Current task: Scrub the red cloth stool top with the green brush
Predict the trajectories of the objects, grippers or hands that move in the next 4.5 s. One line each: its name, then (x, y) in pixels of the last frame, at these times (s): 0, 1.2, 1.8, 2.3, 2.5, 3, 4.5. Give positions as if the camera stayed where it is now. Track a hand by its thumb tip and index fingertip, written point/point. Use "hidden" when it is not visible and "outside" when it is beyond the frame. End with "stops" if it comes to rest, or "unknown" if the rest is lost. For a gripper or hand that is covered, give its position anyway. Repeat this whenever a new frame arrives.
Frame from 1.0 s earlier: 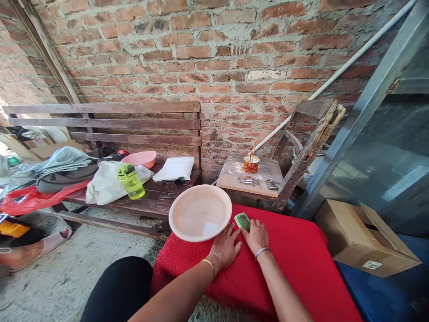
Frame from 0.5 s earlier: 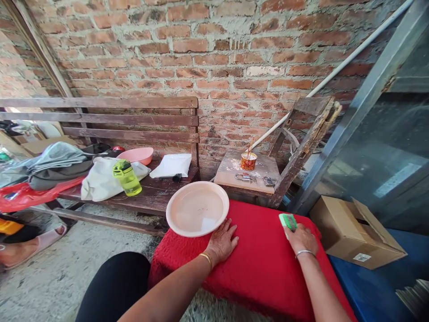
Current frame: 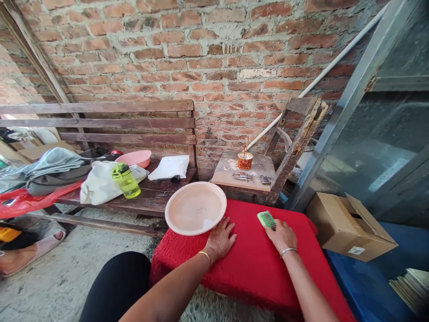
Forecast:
green scrub brush: (267, 221) (273, 252) (258, 250) (249, 252) (231, 258) (237, 235) (240, 264)
left hand: (235, 235)/(234, 224) (236, 246)/(236, 232) (211, 259)/(214, 257) unknown
right hand: (267, 225)/(274, 225) (267, 250)/(279, 254) (250, 249)/(265, 253) (238, 250)/(256, 253) (223, 259)/(241, 258) (228, 234)/(245, 234) (233, 267)/(252, 262)

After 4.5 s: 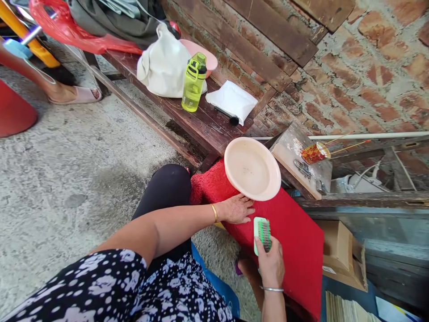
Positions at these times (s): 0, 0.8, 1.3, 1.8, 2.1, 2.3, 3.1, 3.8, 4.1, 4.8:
green scrub brush: (262, 235) (268, 221) (274, 218) (269, 216) (280, 204) (273, 186) (285, 193) (280, 217) (238, 201) (255, 231)
left hand: (250, 221)/(253, 211) (250, 221)/(253, 211) (249, 220)/(252, 210) (271, 230)/(269, 207) (279, 214)/(282, 201) (274, 195)/(275, 184) (284, 202)/(286, 192) (274, 221)/(280, 212) (230, 208)/(241, 199) (245, 239)/(255, 226)
right hand: (261, 237)/(268, 238) (267, 221)/(275, 221) (274, 220)/(279, 221) (296, 240)/(303, 238) (293, 238)/(300, 237) (293, 238)/(299, 236) (295, 238)/(299, 236) (300, 239)/(300, 237) (300, 239)/(299, 235) (300, 238)/(300, 234)

